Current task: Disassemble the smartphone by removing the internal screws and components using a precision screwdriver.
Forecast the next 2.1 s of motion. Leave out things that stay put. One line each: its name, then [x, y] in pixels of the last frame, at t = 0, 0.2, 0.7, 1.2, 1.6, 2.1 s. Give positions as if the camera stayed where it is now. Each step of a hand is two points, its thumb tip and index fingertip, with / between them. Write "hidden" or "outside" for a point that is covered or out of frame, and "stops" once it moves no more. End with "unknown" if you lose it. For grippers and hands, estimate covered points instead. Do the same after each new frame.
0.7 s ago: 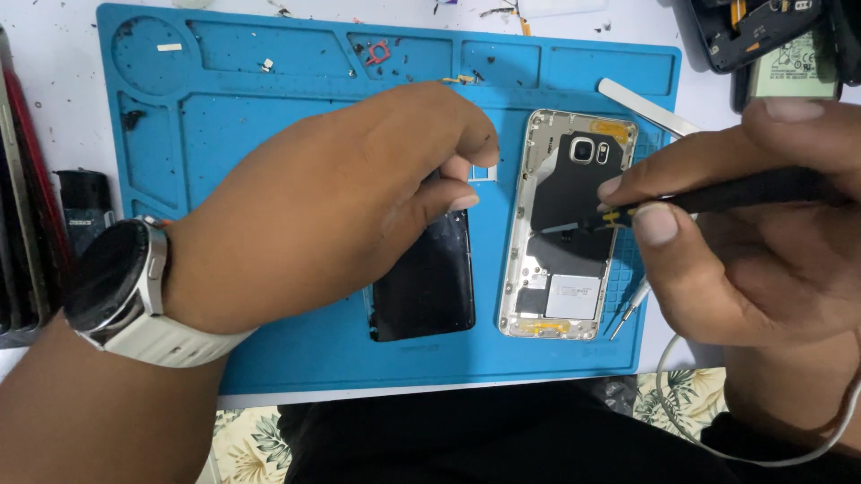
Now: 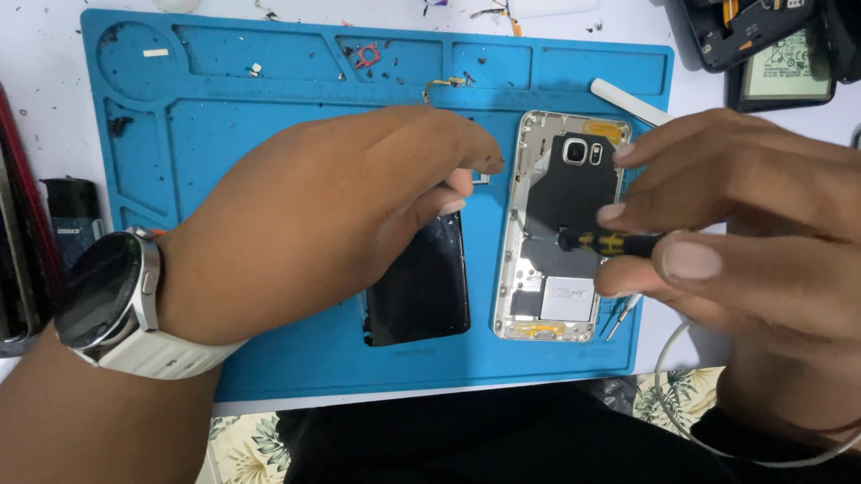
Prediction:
left hand: [452, 191]/[479, 168] [460, 189]/[481, 170] [456, 193]/[484, 160] [454, 174]/[495, 132] [459, 190]/[495, 133] [470, 192]/[492, 134]
right hand: [616, 311]/[663, 254] [651, 260]/[607, 223] [628, 298]/[629, 232] [610, 293]/[670, 226] [628, 307]/[662, 241] [642, 281]/[687, 196]

